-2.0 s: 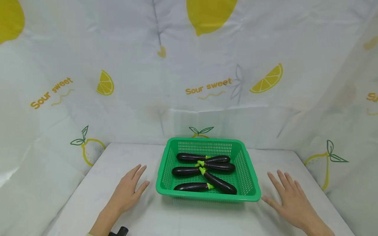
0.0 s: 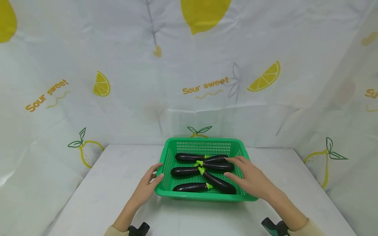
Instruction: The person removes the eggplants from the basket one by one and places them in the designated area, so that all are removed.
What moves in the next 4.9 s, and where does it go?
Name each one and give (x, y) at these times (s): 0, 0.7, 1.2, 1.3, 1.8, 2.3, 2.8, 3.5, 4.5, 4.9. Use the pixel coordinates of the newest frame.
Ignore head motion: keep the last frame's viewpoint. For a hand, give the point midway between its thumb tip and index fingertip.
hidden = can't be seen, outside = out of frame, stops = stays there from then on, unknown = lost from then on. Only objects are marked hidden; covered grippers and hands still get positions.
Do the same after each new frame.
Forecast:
dark purple eggplant: (219, 183) (219, 183) (219, 183) (219, 183) (218, 181) (216, 178) (217, 174) (227, 168) (251, 160) (258, 155)
right hand: (230, 168) (220, 175) (217, 179) (217, 180) (219, 184) (219, 180) (224, 175) (235, 168) (259, 160) (267, 156)

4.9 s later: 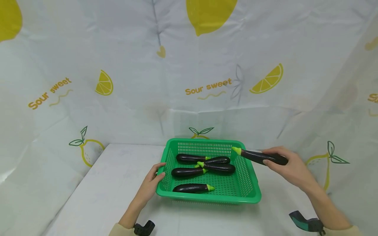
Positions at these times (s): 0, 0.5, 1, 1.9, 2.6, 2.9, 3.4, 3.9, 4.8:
dark purple eggplant: (260, 157) (268, 157) (275, 158) (271, 169) (264, 175) stops
right hand: (269, 158) (277, 157) (283, 158) (278, 168) (269, 174) (268, 174) (269, 174) (270, 172) (270, 165)

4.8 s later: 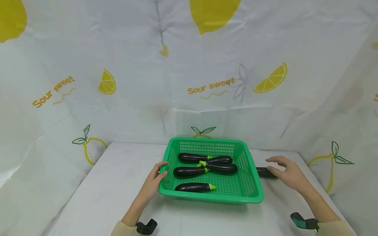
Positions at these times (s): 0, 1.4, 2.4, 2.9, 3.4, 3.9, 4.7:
right hand: (272, 165) (244, 158) (230, 168) (227, 170) (226, 174) (226, 172) (232, 170)

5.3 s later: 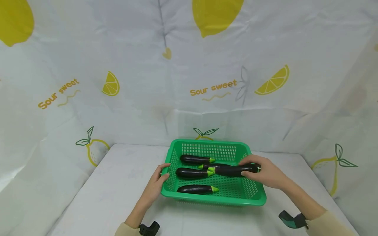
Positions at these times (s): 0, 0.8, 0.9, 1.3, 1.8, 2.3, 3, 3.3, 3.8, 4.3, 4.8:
dark purple eggplant: (234, 170) (252, 167) (255, 167) (267, 165) (278, 167) (283, 171) (278, 181) (275, 184) (272, 185) stops
right hand: (245, 170) (268, 168) (271, 168) (284, 168) (295, 169) (297, 174) (288, 181) (284, 184) (279, 186) (281, 185) (279, 179)

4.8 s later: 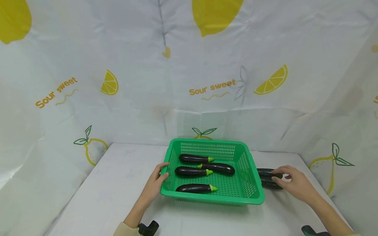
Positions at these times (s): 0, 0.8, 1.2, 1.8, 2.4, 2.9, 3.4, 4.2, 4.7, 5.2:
dark purple eggplant: (218, 168) (218, 168) (218, 168) (218, 168) (218, 168) (218, 168) (218, 168) (217, 168) (215, 162) (216, 154)
right hand: (277, 178) (267, 166) (258, 162) (244, 154) (231, 148) (223, 149) (219, 153) (220, 166) (219, 162) (222, 151)

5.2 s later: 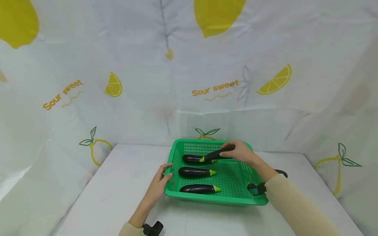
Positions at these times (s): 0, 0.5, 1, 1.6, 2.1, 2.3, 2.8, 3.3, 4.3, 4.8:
dark purple eggplant: (219, 155) (224, 149) (234, 146) (251, 148) (267, 154) (272, 156) (284, 163) (290, 171) (286, 185) (284, 188)
right hand: (225, 151) (231, 145) (242, 143) (261, 146) (277, 152) (283, 154) (295, 161) (302, 169) (296, 181) (289, 184)

